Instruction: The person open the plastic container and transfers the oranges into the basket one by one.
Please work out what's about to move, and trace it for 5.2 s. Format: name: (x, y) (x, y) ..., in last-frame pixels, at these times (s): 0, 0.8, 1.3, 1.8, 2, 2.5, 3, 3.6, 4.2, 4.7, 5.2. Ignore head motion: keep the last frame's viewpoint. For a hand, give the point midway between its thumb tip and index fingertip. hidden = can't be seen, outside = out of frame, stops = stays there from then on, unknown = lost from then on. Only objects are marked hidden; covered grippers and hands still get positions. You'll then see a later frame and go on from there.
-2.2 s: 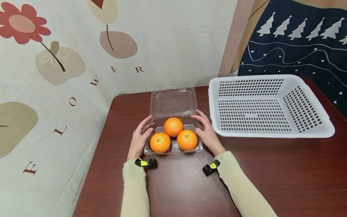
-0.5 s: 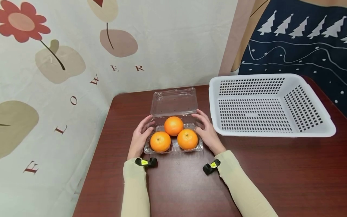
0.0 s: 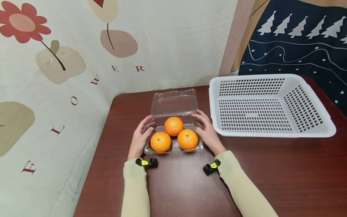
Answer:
right hand: (190, 123) (189, 122) (189, 121) (189, 120) (187, 121) (184, 123) (182, 125) (177, 131) (176, 134) (177, 134) (177, 139)

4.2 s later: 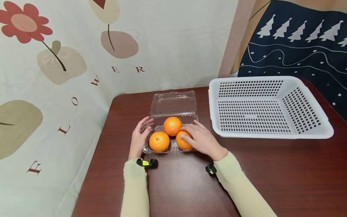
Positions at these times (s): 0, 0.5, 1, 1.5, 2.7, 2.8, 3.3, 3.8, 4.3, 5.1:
right hand: (176, 134) (177, 135) (177, 139) stops

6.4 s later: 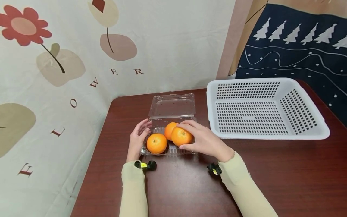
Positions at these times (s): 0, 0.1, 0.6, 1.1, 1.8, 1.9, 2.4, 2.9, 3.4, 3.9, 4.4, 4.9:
orange: (182, 137) (182, 137) (184, 135) (186, 135) (188, 133) (189, 133) (192, 130) (195, 129) (198, 128) (199, 129) (202, 126) (205, 121)
right hand: (173, 138) (173, 137) (175, 136) (177, 135) (179, 134) (180, 134) (183, 131) (185, 129) (188, 129) (190, 131) (193, 127) (197, 122)

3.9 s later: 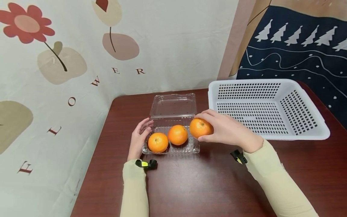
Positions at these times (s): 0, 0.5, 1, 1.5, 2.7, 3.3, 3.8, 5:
orange: (201, 128) (204, 126) (207, 121) (213, 114) (226, 105) (230, 105) (236, 102) (255, 98)
right hand: (192, 130) (195, 127) (199, 122) (205, 115) (216, 106) (221, 106) (228, 102) (247, 94)

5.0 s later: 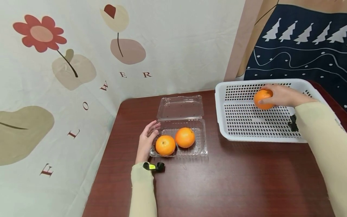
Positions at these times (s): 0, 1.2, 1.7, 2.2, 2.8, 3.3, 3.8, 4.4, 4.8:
orange: (265, 99) (267, 103) (268, 103) stops
right hand: (255, 95) (258, 99) (259, 100) (261, 99) (263, 98) (265, 97) (267, 94) (260, 91) (253, 92)

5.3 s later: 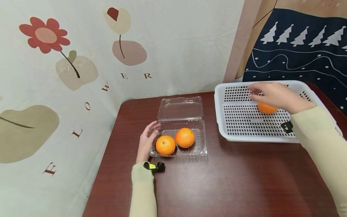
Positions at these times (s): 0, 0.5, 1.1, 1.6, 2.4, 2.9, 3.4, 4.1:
right hand: (244, 94) (238, 96) (232, 101) (226, 106) (216, 111) (210, 115) (203, 120) (194, 124)

